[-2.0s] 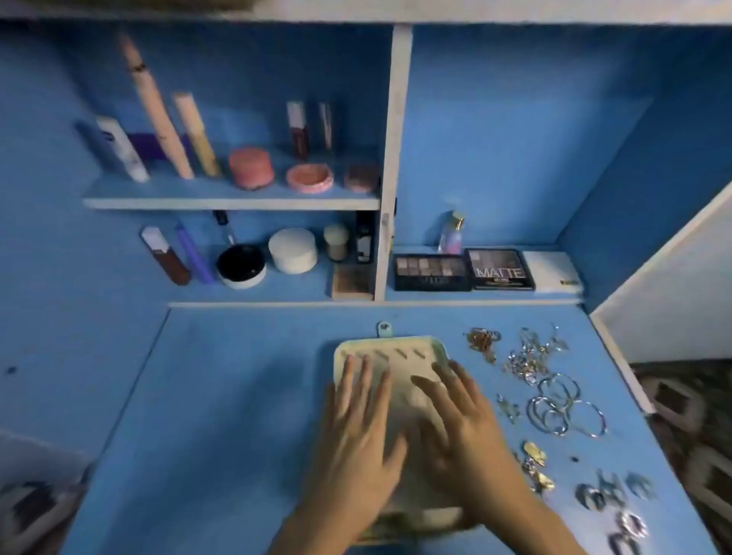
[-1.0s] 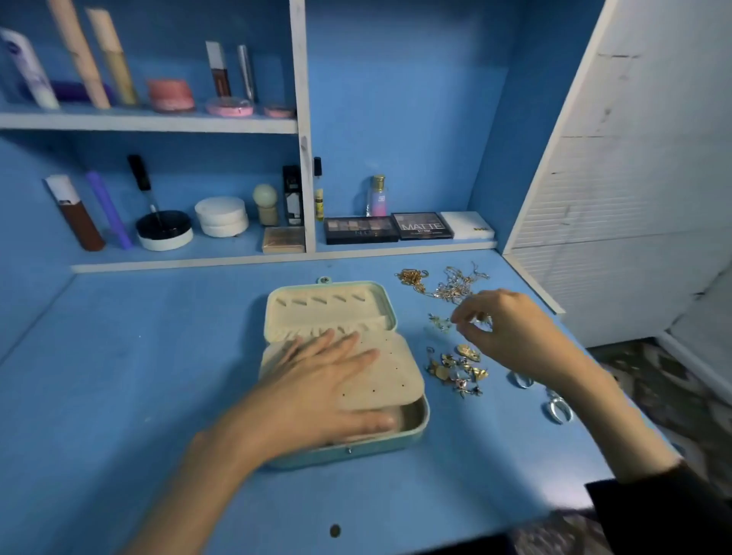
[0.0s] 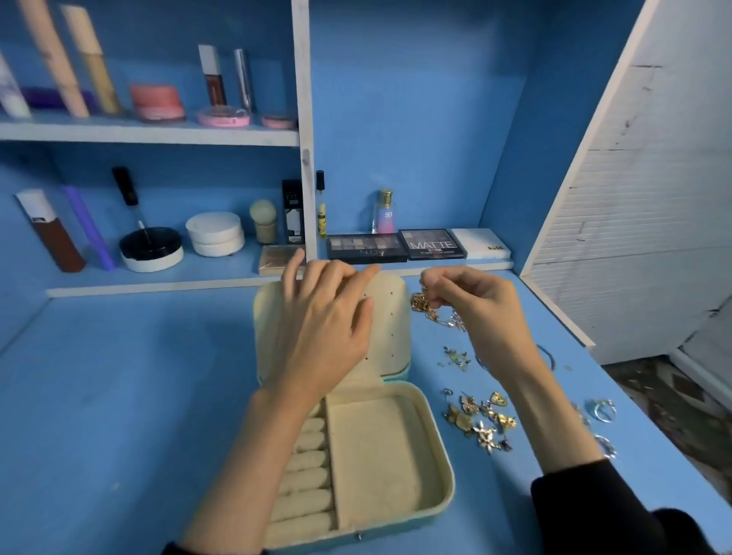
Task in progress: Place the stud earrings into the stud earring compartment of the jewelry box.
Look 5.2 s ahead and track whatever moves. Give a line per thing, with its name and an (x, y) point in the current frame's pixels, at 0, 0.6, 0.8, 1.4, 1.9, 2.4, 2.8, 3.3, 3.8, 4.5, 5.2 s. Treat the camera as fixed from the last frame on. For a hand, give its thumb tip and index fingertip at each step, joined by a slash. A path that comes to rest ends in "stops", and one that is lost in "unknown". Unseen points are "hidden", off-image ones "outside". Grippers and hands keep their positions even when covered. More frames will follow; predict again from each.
green and gold stud earring: (452, 361) (395, 314) (394, 314) (400, 307) stops
left hand: (364, 295)/(370, 268) (366, 297)/(375, 268) (367, 299)/(379, 272) (398, 295)/(378, 280) stops
right hand: (428, 280)/(422, 282) (398, 317)/(387, 312) (396, 316)/(391, 314) (413, 310)/(407, 305) (456, 343)/(451, 344) (449, 359)/(445, 357) (445, 360)/(446, 361) (450, 366)/(447, 364) (445, 370)/(440, 370) stops

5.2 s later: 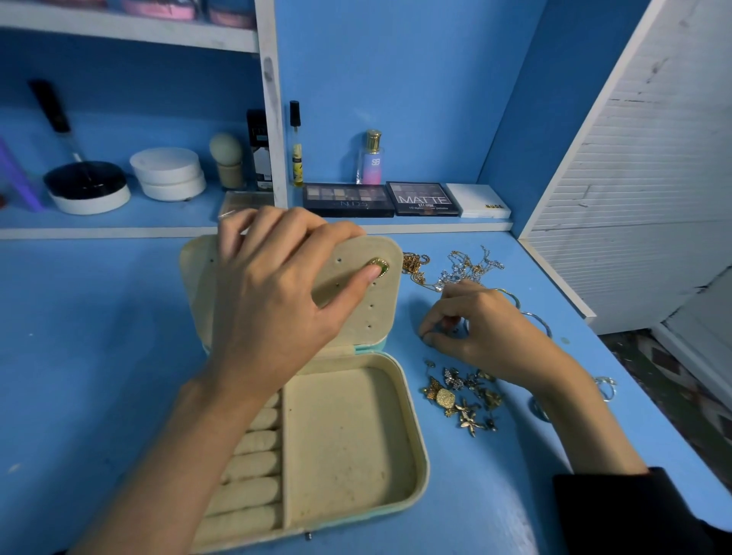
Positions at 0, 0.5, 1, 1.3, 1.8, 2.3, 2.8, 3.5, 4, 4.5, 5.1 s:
cream perforated earring flap of jewelry box: (294, 293) (294, 293) (293, 294) (295, 306) (297, 352) (296, 355) (298, 358) (297, 360) (294, 318) (291, 297) (288, 297)
green and gold stud earring: (379, 266) (378, 266) (379, 268) (389, 291) hidden hidden hidden hidden (392, 306) (371, 268) (371, 268)
tiny earring back: hidden hidden (426, 337) (416, 268) (400, 328) (395, 331) (395, 346) (393, 349) hidden hidden hidden
left hand: (372, 250)/(348, 229) (374, 250)/(347, 228) (375, 248)/(348, 228) (382, 272)/(356, 261) (392, 333)/(361, 335) (393, 334)/(363, 336) (396, 333)/(365, 340) (381, 334)/(361, 342) (382, 286)/(356, 279) (364, 240)/(348, 223) (326, 249)/(344, 218)
right hand: (426, 336)/(422, 337) (435, 335)/(435, 340) (429, 336)/(428, 341) (418, 272)/(414, 276) (402, 327)/(399, 333) (402, 332)/(397, 339) (397, 345)/(392, 353) (396, 347)/(395, 358) (396, 280)/(383, 284) (427, 308)/(414, 301) (459, 363)/(453, 364)

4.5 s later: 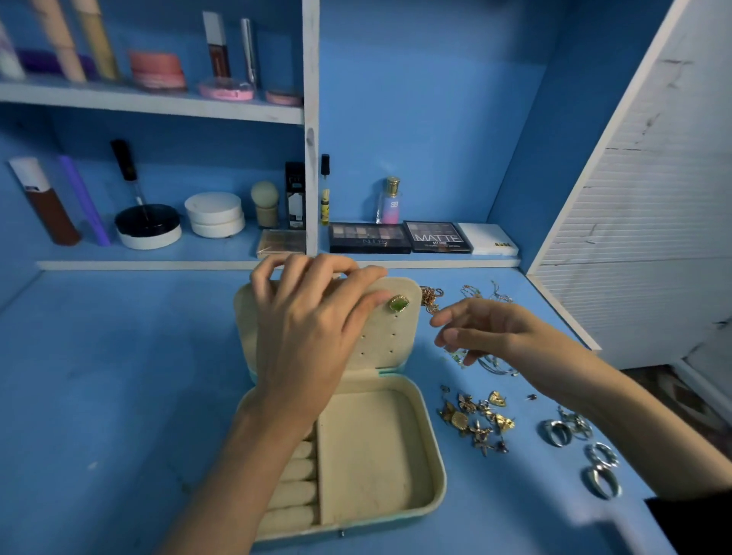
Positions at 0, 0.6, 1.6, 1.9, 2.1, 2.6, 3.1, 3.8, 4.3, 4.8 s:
green and gold stud earring: (460, 421) (460, 421) (461, 388) (429, 377) (394, 353) (364, 309) (365, 300) (368, 303) stops
left hand: (390, 280)/(376, 264) (358, 286)/(373, 260) (356, 285)/(370, 258) (355, 286)/(369, 264) (349, 288)/(368, 266) (344, 291)/(368, 267) (341, 296)/(368, 269) (361, 296)/(373, 270) stops
right hand: (442, 337)/(431, 331) (471, 389)/(466, 389) (466, 390)/(471, 391) (436, 383)/(421, 373) (395, 359)/(392, 350) (367, 310)/(360, 305) (365, 305)/(374, 300) (442, 290)/(430, 291) (482, 333)/(461, 336) (462, 348)/(456, 349)

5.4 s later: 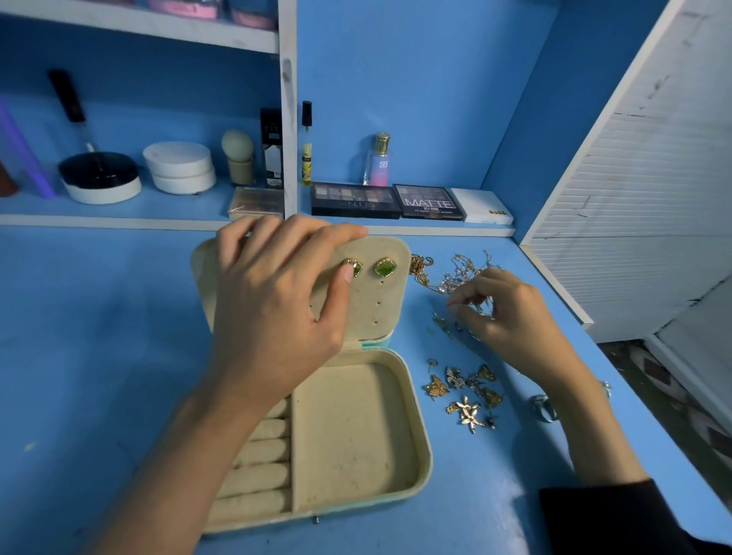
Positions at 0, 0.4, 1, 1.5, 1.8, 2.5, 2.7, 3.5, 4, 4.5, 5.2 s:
cream perforated earring flap of jewelry box: (303, 291) (303, 290) (303, 291) (303, 291) (304, 292) (305, 330) (307, 343) (305, 348) (304, 350) (305, 356) (306, 306)
green and gold stud earring: (353, 267) (354, 267) (354, 267) (354, 268) (354, 268) (362, 328) (360, 349) hidden hidden hidden (363, 298)
tiny earring back: hidden hidden hidden (427, 321) (428, 306) (417, 284) (376, 297) (356, 339) (356, 340) (356, 350) hidden
left hand: (344, 253)/(356, 229) (345, 254)/(357, 227) (346, 254)/(356, 228) (345, 255)/(357, 226) (346, 256)/(356, 228) (352, 317)/(351, 293) (353, 338)/(346, 332) (350, 338)/(340, 340) (350, 343)/(341, 343) (344, 348)/(344, 356) (354, 287)/(339, 275)
right hand: (452, 307)/(447, 310) (431, 317)/(424, 315) (432, 321)/(425, 316) (430, 320)/(426, 318) (432, 307)/(426, 309) (418, 286)/(416, 291) (377, 308)/(378, 310) (358, 348)/(355, 348) (360, 345)/(351, 349) (351, 355)/(347, 365) (411, 227)/(404, 222)

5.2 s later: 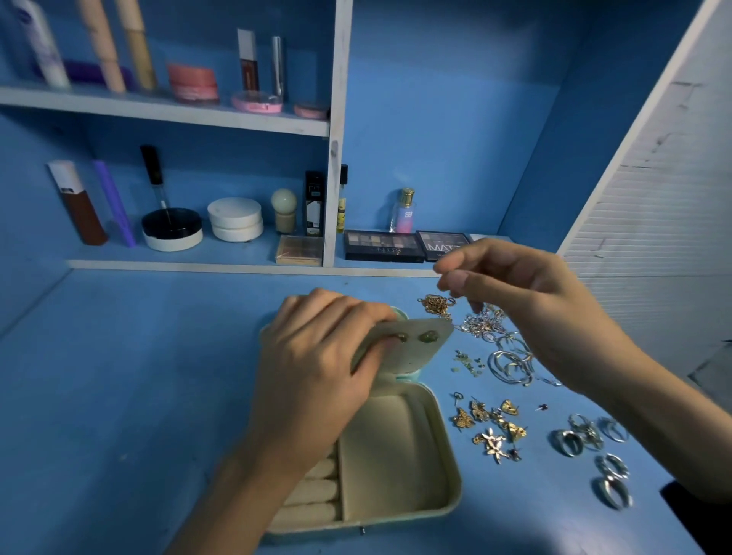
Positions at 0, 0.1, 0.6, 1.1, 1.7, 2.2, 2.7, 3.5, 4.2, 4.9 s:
cream perforated earring flap of jewelry box: (355, 343) (356, 335) (349, 326) stops
green and gold stud earring: (400, 338) (400, 325) (385, 308) stops
silver stud earring: hidden hidden hidden hidden (507, 408) (479, 375) (376, 346) (347, 309) (357, 309) (356, 308)
left hand: (393, 328)/(382, 318) (392, 320)/(382, 305) (362, 292)/(365, 259) (344, 296)/(349, 252) (344, 299)/(344, 249) (346, 296)/(345, 257) (330, 295)/(346, 256) (325, 304)/(347, 257) (343, 305)/(352, 261) (347, 300)/(355, 264)
right hand: (441, 282)/(436, 278) (451, 271)/(441, 273) (450, 331)/(440, 336) (491, 396)/(482, 397) (512, 409)/(505, 408) (487, 382)/(479, 379) (375, 344)/(373, 343) (352, 310)/(361, 316) (375, 309)/(370, 307) (477, 341)/(469, 341)

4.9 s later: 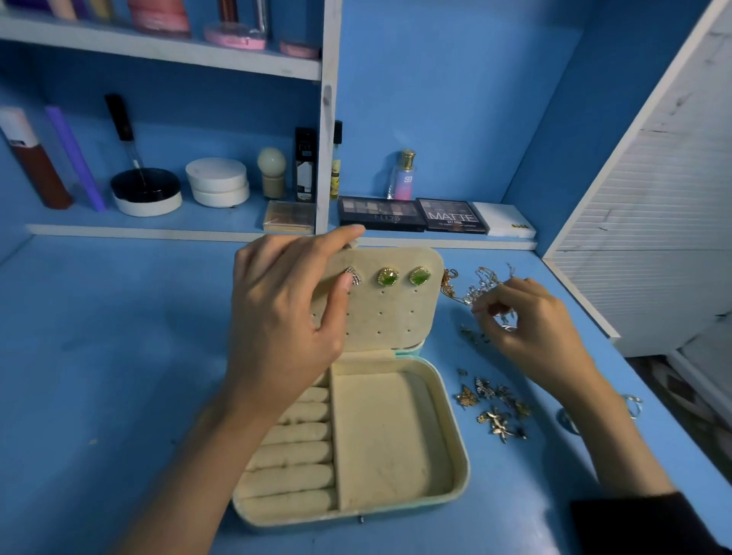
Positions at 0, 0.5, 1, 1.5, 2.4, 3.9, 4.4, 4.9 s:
cream perforated earring flap of jewelry box: (343, 299) (342, 299) (342, 299) (341, 299) (341, 298) (357, 349) (348, 365) (344, 366)
silver stud earring: (353, 277) (352, 277) (353, 277) (354, 277) (353, 277) (363, 354) hidden hidden
tiny earring back: hidden hidden hidden hidden (459, 332) (410, 289) (367, 345) (361, 354)
left hand: (343, 267)/(352, 226) (344, 268)/(351, 228) (344, 269)/(351, 227) (343, 268)/(352, 227) (345, 269)/(350, 227) (354, 344)/(347, 326) (359, 356)/(335, 360) (356, 355)/(335, 363)
right hand: (483, 314)/(474, 314) (487, 329)/(477, 330) (474, 333)/(473, 333) (460, 328)/(454, 328) (462, 332)/(459, 330) (413, 290)/(411, 296) (372, 348)/(364, 351) (363, 354)/(361, 362)

